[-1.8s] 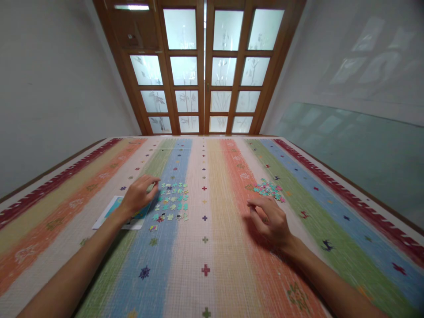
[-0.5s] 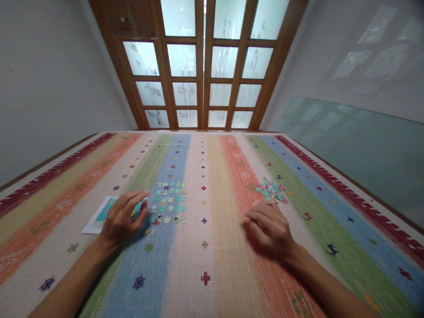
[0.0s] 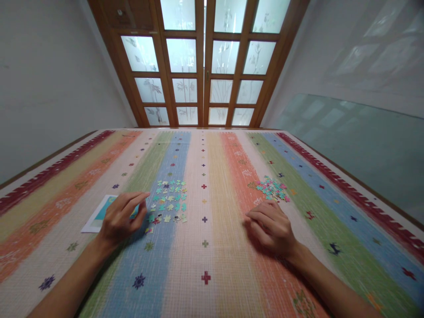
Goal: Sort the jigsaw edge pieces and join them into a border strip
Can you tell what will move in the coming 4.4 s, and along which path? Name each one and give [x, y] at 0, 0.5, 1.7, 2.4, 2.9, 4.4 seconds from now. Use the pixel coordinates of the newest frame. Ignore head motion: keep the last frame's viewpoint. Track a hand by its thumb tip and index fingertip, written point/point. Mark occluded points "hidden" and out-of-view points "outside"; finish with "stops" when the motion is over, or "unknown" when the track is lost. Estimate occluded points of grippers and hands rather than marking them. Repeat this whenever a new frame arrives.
left hand: [141, 203]/[151, 197] [141, 202]/[149, 195] [153, 212]/[159, 209] [176, 221]/[176, 217] [176, 219]/[178, 218] [205, 262]/[217, 263]
right hand: [252, 218]/[248, 222] [252, 215]/[246, 215] [249, 215]/[244, 209] [248, 215]/[244, 211] [247, 216]/[243, 213] [222, 266]/[217, 266]

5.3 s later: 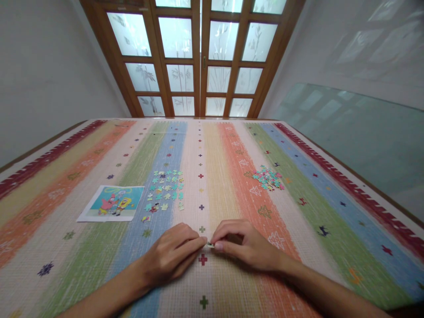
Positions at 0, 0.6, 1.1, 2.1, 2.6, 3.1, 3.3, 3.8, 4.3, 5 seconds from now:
teal and dark jigsaw piece: [210, 245] [212, 228] [219, 207] [218, 206] [218, 206] [218, 206] [218, 206] hidden hidden [223, 204]
black-marked pale jigsaw piece: [154, 208] [154, 208] hidden hidden [157, 206] [165, 207] [180, 205] [213, 220] [219, 209] [220, 206]
left hand: [196, 247]/[209, 244] [188, 231]/[201, 224] [157, 207]/[160, 200] [158, 208]/[157, 207] [156, 209]/[157, 207] [162, 203]/[167, 203] [177, 204]/[180, 196] [214, 219]/[202, 204] [220, 206]/[208, 197] [215, 223]/[221, 213]
right hand: [215, 250]/[212, 250] [218, 231]/[217, 236] [225, 208]/[223, 212] [223, 209]/[220, 207] [222, 208]/[219, 207] [223, 209]/[219, 208] [221, 211]/[218, 208] [219, 222]/[216, 221] [222, 215]/[221, 209] [224, 207]/[222, 205]

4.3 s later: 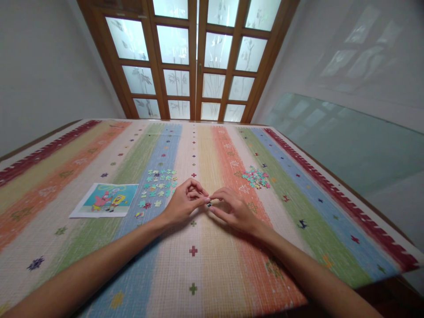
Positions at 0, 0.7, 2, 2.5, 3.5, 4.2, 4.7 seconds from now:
left hand: [210, 200]/[200, 193] [206, 218]/[211, 209] [206, 221]/[212, 209] [206, 221]/[212, 209] [196, 206]/[200, 194] [174, 180]/[173, 180] [175, 180]/[174, 180]

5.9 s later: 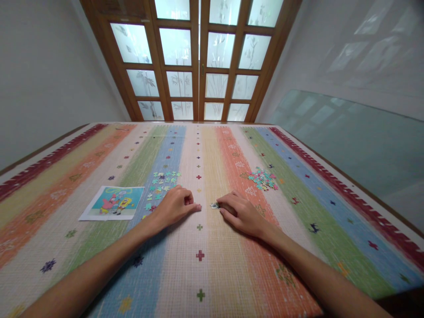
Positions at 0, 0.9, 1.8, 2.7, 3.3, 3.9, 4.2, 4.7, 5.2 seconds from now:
pale yellow-green jigsaw piece: hidden [192, 204] hidden hidden hidden [192, 203] [196, 205] [203, 208] [204, 208]
dark-patterned teal jigsaw piece: hidden [162, 179] [211, 210] stops
left hand: [200, 202]/[190, 208] [163, 182]/[160, 182] [209, 213]/[209, 212] [209, 213]/[211, 207] [203, 209]/[207, 204] [191, 204]/[190, 205] [195, 206]/[195, 208] [202, 211]/[204, 210] [200, 210]/[199, 213]

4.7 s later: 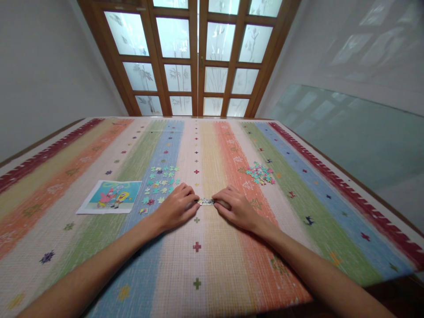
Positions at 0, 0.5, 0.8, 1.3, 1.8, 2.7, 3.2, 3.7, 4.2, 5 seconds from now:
pink and green jigsaw piece: [143, 211] [143, 211] [143, 211] [143, 211] [143, 211] [144, 212] [159, 213] [171, 211] [189, 204] [200, 204]
left hand: [199, 205]/[202, 204] [197, 204]/[197, 207] [198, 204]/[198, 204] [199, 205]/[199, 203] [194, 203]/[196, 197] [145, 216]/[145, 213] [158, 216]/[161, 218] [167, 220]/[172, 216] [186, 211]/[191, 207] [199, 208]/[203, 203]

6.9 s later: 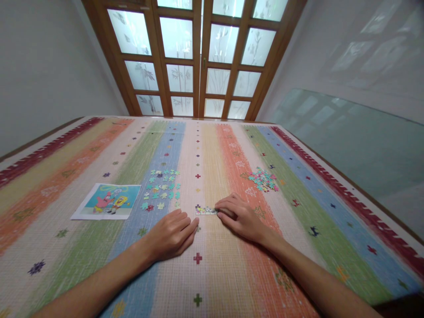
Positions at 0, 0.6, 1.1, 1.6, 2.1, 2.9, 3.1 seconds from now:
left hand: [195, 230]/[200, 224] [161, 214]/[164, 210] [161, 207]/[161, 208] [160, 207]/[160, 209] [161, 207]/[161, 209] [161, 215]/[161, 214] [162, 215]/[163, 212]

